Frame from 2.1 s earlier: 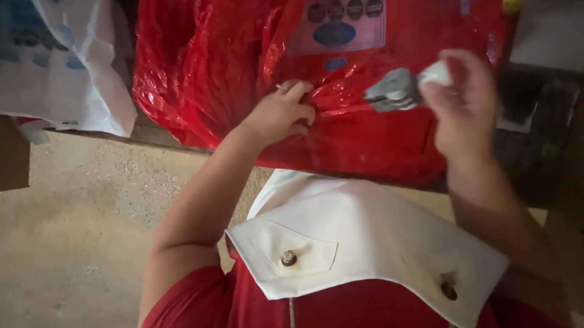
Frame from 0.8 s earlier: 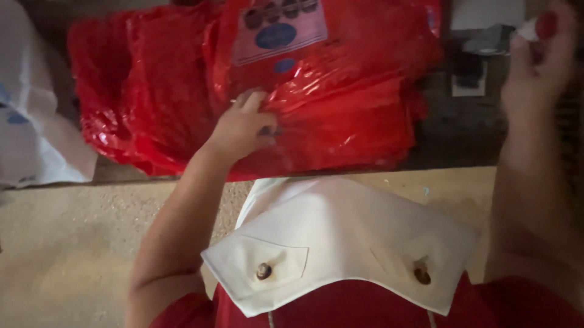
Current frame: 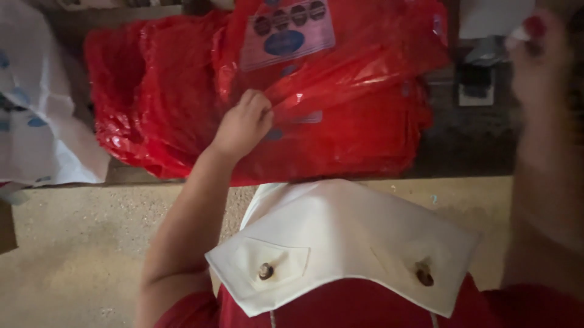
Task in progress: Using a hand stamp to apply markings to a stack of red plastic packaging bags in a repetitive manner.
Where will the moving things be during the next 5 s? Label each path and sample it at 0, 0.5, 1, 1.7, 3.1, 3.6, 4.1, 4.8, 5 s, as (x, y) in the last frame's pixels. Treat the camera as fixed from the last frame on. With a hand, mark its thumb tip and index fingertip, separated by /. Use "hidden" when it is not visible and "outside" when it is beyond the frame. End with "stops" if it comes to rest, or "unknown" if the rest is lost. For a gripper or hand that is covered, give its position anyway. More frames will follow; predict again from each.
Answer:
hand stamp with red and white handle: (506, 43) (322, 131) (379, 83) (318, 117) (515, 44) (334, 141) (344, 91) (348, 152) (327, 143)
left hand: (270, 114)/(266, 111) (267, 113)/(268, 114) (277, 152)/(275, 132) (276, 132)/(269, 113) (272, 154)/(275, 130) (269, 111)/(266, 110) (267, 127)/(275, 133) (273, 121)/(273, 122) (270, 113)/(269, 111)
right hand: (516, 41)/(542, 10) (326, 137)/(326, 115) (393, 74)/(413, 41) (315, 122)/(316, 97) (525, 41)/(550, 18) (339, 146)/(341, 119) (356, 88)/(363, 58) (354, 155)/(357, 124) (329, 151)/(330, 125)

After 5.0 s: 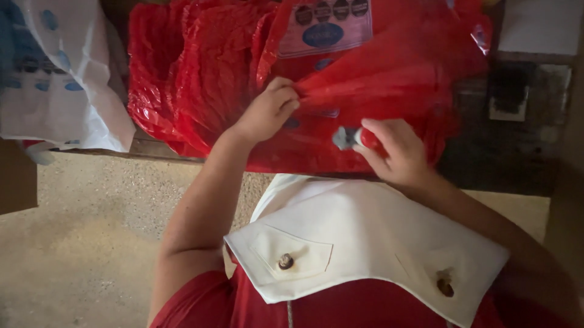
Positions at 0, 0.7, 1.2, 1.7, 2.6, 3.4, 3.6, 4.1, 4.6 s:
hand stamp with red and white handle: (357, 138) (429, 98) (384, 136) (341, 115) (538, 68) (510, 91) (393, 140) (342, 123) (338, 135)
left hand: (300, 104)/(299, 102) (304, 128)/(303, 129) (304, 115)/(302, 114) (304, 122)/(299, 105) (286, 106)/(297, 113) (306, 127)/(299, 123) (302, 104)/(298, 104) (318, 128)/(317, 121) (314, 122)/(313, 122)
right hand: (358, 146)/(362, 120) (448, 99)/(462, 69) (390, 141)/(401, 111) (341, 120)/(341, 99) (549, 75)/(579, 45) (535, 90)/(551, 70) (404, 137)/(415, 105) (341, 128)/(344, 104) (339, 142)/(339, 123)

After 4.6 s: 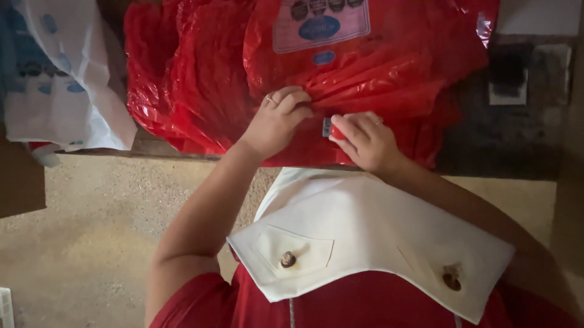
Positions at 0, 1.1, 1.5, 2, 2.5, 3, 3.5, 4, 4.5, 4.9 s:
hand stamp with red and white handle: (334, 128) (378, 117) (331, 114) (364, 86) (562, 47) (547, 49) (405, 95) (331, 114) (512, 63) (538, 44)
left hand: (309, 117)/(308, 117) (297, 90)/(299, 92) (296, 90)/(295, 88) (287, 99)/(292, 93) (295, 135)/(300, 117) (295, 92)/(293, 93) (295, 81)/(293, 81) (291, 94)/(293, 88) (296, 121)/(300, 111) (300, 122)/(294, 118)
right hand: (335, 135)/(333, 116) (380, 121)/(400, 93) (332, 123)/(334, 103) (374, 83)/(383, 54) (581, 53)/outside (555, 53)/(583, 21) (420, 95)/(438, 67) (333, 120)/(333, 97) (523, 69)/(550, 50) (549, 52)/(578, 18)

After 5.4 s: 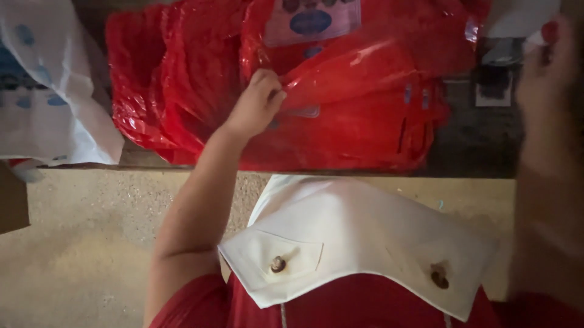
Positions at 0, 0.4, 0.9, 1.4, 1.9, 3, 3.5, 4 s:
hand stamp with red and white handle: (522, 45) (353, 125) (336, 109) (427, 108) (323, 133) (516, 49) (533, 42) (330, 125)
left hand: (282, 94)/(278, 96) (285, 92)/(279, 90) (285, 115)/(289, 111) (294, 130)/(288, 126) (288, 96)/(281, 94) (289, 139)/(288, 114) (293, 120)/(288, 116) (284, 89)/(282, 85)
right hand: (531, 47)/(560, 18) (368, 127)/(373, 103) (346, 110)/(349, 86) (446, 113)/(464, 87) (325, 141)/(323, 125) (527, 53)/(553, 23) (541, 52)/(554, 35) (334, 133)/(332, 110)

